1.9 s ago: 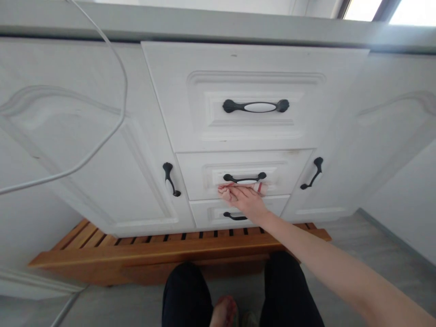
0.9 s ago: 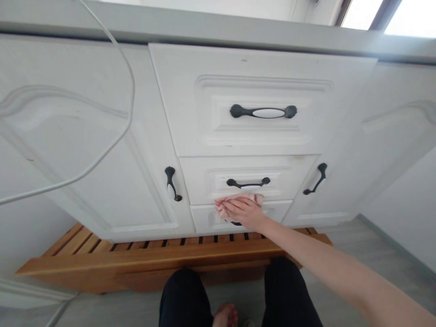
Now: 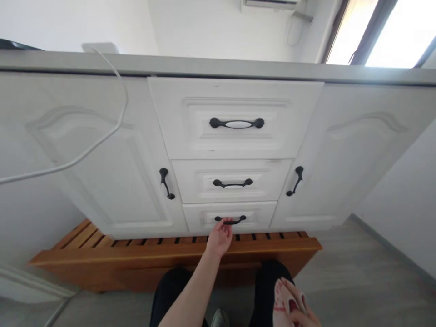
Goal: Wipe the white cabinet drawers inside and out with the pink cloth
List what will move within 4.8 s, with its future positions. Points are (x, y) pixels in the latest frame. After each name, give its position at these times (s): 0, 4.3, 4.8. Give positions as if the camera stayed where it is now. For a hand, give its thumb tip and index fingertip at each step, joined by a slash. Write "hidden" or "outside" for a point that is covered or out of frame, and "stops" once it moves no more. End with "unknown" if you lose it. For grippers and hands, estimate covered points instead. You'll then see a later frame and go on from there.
pink cloth: (287, 302) (247, 218) (221, 212)
white drawer with black handle: (230, 217) (230, 260) (227, 260)
left hand: (226, 220)/(226, 219) (237, 317)/(245, 310) unknown
right hand: (294, 313)/(284, 283) (250, 220)/(243, 217) (226, 211)/(223, 209)

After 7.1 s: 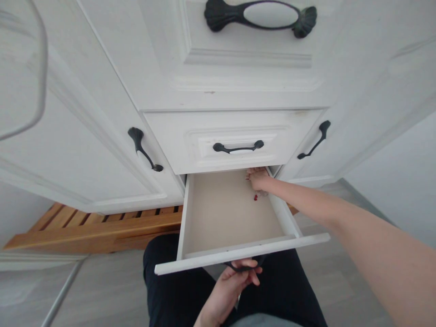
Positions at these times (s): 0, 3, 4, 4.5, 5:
pink cloth: (255, 180) (221, 218) (268, 226) (289, 229) (213, 217)
left hand: (247, 271)/(254, 265) (252, 276)/(256, 265) (252, 277)/(253, 263) stops
right hand: (255, 191)/(251, 183) (227, 225)/(218, 229) unknown

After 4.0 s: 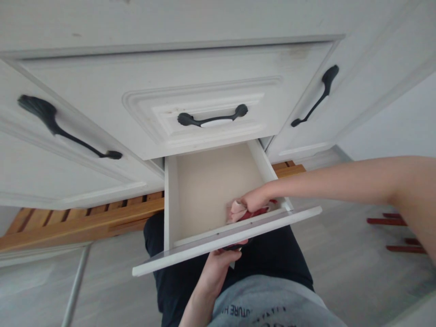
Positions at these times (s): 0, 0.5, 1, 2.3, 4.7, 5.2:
pink cloth: (257, 204) (279, 204) (189, 207) (360, 228) hidden (167, 168)
white drawer with black handle: (221, 213) (221, 212) (231, 213) (225, 202) hidden (206, 169)
left hand: (241, 253)/(242, 240) (241, 255)/(244, 241) (242, 256)/(245, 240) (238, 242)/(238, 230) (201, 195)/(204, 190) (202, 195)/(206, 192)

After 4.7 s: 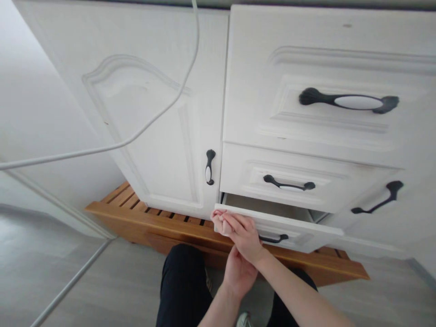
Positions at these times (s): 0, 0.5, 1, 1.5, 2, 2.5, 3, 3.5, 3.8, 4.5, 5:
pink cloth: hidden (230, 203) (218, 214) (286, 215) (318, 241) (240, 212) (290, 225) (251, 207) (221, 205) (278, 216) (319, 224)

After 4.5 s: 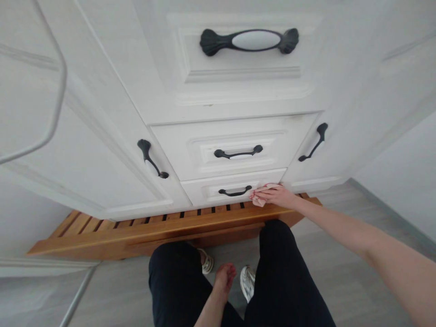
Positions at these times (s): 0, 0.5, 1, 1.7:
pink cloth: (246, 186) (281, 180) (299, 224) (302, 276)
left hand: (229, 267)/(230, 265) (231, 267)/(232, 267) (244, 258)/(241, 255) (267, 249)/(271, 246)

